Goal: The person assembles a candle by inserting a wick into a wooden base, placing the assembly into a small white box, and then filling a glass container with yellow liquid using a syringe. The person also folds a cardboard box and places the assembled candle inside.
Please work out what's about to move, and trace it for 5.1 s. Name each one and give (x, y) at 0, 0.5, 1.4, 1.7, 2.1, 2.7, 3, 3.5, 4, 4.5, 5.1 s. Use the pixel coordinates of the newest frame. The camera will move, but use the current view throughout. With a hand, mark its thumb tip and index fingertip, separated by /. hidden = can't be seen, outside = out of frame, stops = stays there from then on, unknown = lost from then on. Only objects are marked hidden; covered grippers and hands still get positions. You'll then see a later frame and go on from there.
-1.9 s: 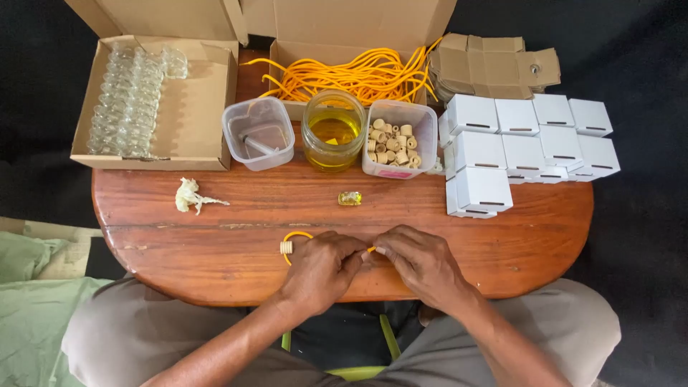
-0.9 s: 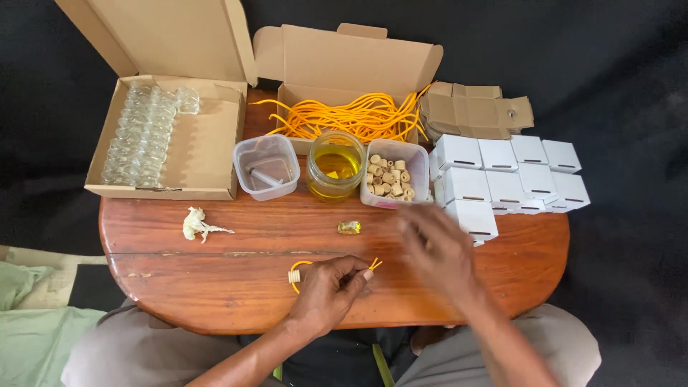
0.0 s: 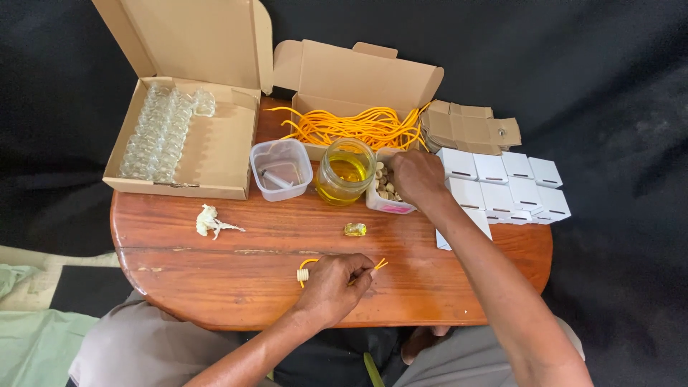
orange cord: (310, 260) (307, 260) (353, 275) (353, 274) (354, 275) (356, 276) stops
small wooden bead: hidden hidden hidden hidden hidden (389, 262) (388, 262) (384, 267) (383, 267) (381, 270) (378, 272)
right hand: (402, 175)/(401, 181) (396, 173)/(397, 180) (393, 182)/(393, 181) (399, 186)/(397, 184) (392, 181)/(398, 181) (397, 270)/(386, 259) (393, 267)/(385, 260) (389, 271)/(382, 263) (388, 273)/(383, 262) (387, 275)/(383, 265) (383, 276)/(378, 269)

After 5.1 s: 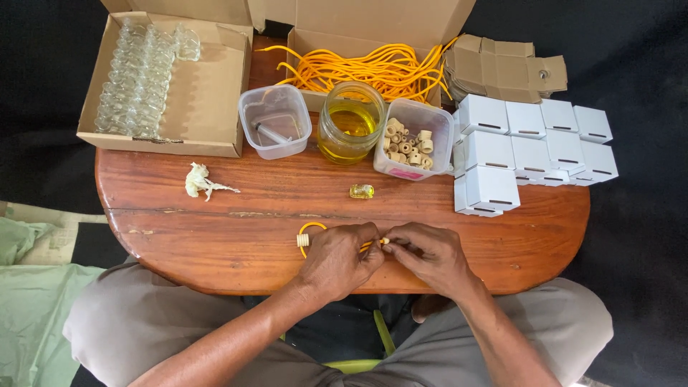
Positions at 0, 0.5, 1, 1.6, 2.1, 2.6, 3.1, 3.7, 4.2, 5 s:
orange cord: (365, 246) (381, 241) (315, 229) (432, 237) (429, 219) (411, 238) (414, 244) (418, 246) (421, 251) (424, 243)
wooden bottle cap: (302, 240) (303, 241) (308, 239) (341, 239) (368, 238) (380, 236) (383, 232) (387, 234) (390, 244) (394, 235)
small wooden bead: (385, 241) (390, 241) (393, 247) (379, 237) (381, 234) (393, 234) (394, 237) (400, 237) (404, 244) (406, 236)
left hand: (372, 244)/(371, 248) (381, 250)/(392, 231) (391, 249)/(397, 245) (385, 241)/(383, 238) (384, 240)/(382, 237) (391, 248)/(391, 230) (387, 240)/(387, 226) (388, 242)/(393, 228) (394, 248)/(398, 236) (392, 245)/(391, 242)
right hand: (391, 244)/(386, 237) (395, 239)/(392, 242) (397, 242)/(398, 257) (485, 220)/(493, 222) (496, 215)/(496, 204) (400, 236)/(393, 232) (400, 244)/(396, 234) (403, 245)/(398, 235) (404, 248)/(400, 239) (405, 239)/(402, 232)

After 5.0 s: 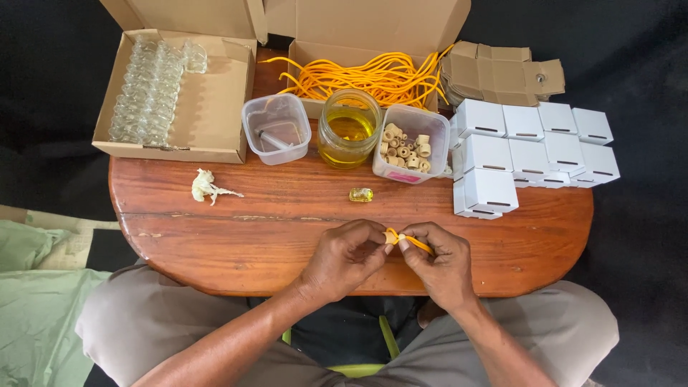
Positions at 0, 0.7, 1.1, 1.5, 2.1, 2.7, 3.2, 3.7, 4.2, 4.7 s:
orange cord: (419, 244) (416, 247) (414, 246) (427, 231) (404, 243) (410, 253) (419, 248) (414, 250) (420, 249) (404, 253)
wooden bottle cap: (390, 236) (383, 235) (382, 236) (383, 233) (377, 233) (381, 240) (384, 247) (381, 244) (382, 247) (384, 251)
small wooden bead: (402, 238) (397, 239) (396, 237) (393, 241) (388, 240) (388, 246) (393, 249) (389, 245) (392, 248) (395, 252)
left hand: (389, 246)/(388, 243) (386, 240)/(382, 215) (386, 241)/(386, 216) (386, 239)/(389, 219) (383, 240)/(387, 229) (388, 247)/(399, 239) (390, 253)/(397, 233) (391, 253)/(395, 236) (391, 248)/(391, 239) (394, 262)/(377, 186)
right hand: (402, 241)/(399, 234) (398, 243)/(396, 235) (398, 244)/(394, 237) (395, 241)/(392, 239) (390, 241)/(387, 239) (393, 249)/(387, 248) (399, 243)/(397, 248) (395, 243)/(394, 246) (399, 234)/(399, 249) (397, 256)/(375, 237)

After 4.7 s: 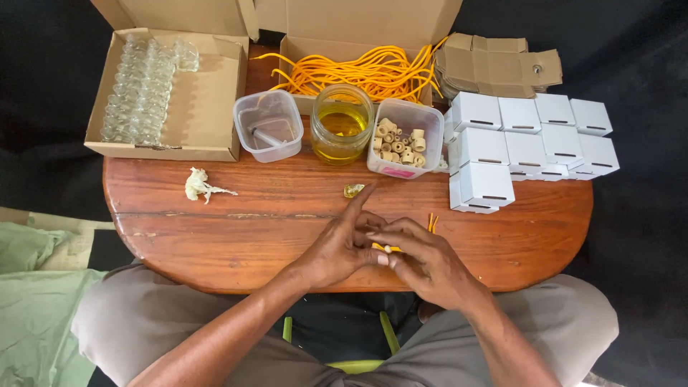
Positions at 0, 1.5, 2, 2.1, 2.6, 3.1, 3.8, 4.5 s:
orange cord: (397, 249) (403, 182) (409, 183) (410, 185) hidden hidden (396, 215) (395, 214)
wooden bottle cap: (377, 247) (385, 215) (385, 216) (386, 215) (383, 208) (386, 213) stops
small glass bottle of yellow liquid: (354, 190) (370, 210) (370, 215) (370, 216) (366, 209) (370, 212) stops
left hand: (388, 258)/(371, 182) (374, 218)/(376, 208) (381, 222)/(372, 222) (376, 224)/(380, 214) (382, 217)/(375, 208) (384, 219)/(378, 209) stops
right hand: (391, 252)/(368, 234) (385, 221)/(378, 202) (390, 215)/(380, 208) (387, 219)/(378, 205) (391, 210)/(378, 204) (387, 216)/(386, 211) (379, 228)/(379, 192) (389, 220)/(389, 206)

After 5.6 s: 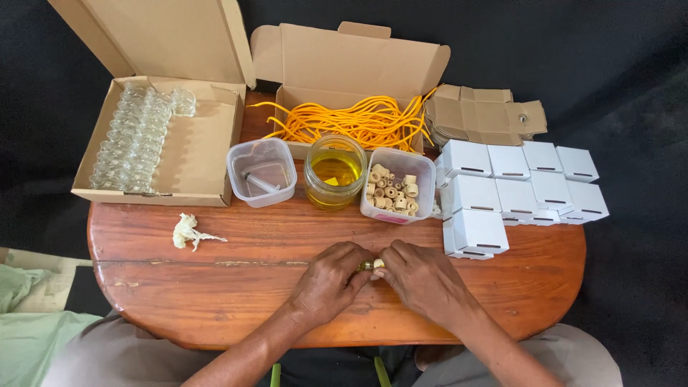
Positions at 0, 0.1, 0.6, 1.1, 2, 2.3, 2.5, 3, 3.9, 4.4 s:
orange cord: hidden hidden (399, 246) (416, 242) (371, 231) (371, 236) (378, 228) stops
wooden bottle cap: (378, 263) (378, 263) (361, 240) (360, 242) (341, 225) (333, 217) (331, 215) stops
small wooden bead: hidden hidden (373, 241) (371, 242) (350, 227) (342, 220) (341, 216) stops
small glass bottle of yellow liquid: (365, 266) (366, 265) (347, 244) (347, 245) (332, 230) (324, 222) stops
left hand: (370, 269)/(375, 258) (366, 268)/(373, 259) (360, 249)/(358, 233) (359, 252)/(353, 237) (343, 237)/(337, 222) (336, 228)/(329, 213) (334, 228)/(326, 212) (333, 271)/(310, 246) (368, 312)/(379, 264) (383, 364)/(384, 257)
right hand: (380, 265)/(394, 274) (379, 266)/(392, 272) (395, 255)/(391, 248) (467, 232)/(460, 257) (387, 257)/(383, 228) (391, 258)/(393, 250) (405, 253)/(417, 251) (354, 291)/(365, 294) outside/(350, 292) (344, 362)/(360, 255)

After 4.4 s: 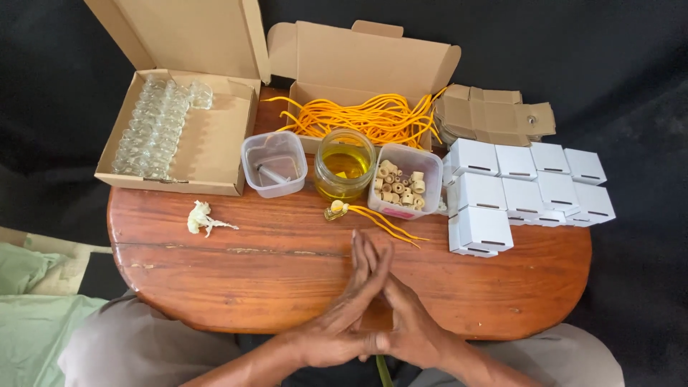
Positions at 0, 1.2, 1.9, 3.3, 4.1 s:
left hand: (387, 342)/(390, 246) (369, 313)/(389, 332) (368, 314)/(393, 330) (378, 288)/(377, 301) (341, 222)/(317, 218)
right hand: (349, 344)/(367, 243) (354, 297)/(344, 256) (353, 308)/(346, 256) (359, 278)/(357, 251) (357, 276)/(361, 277)

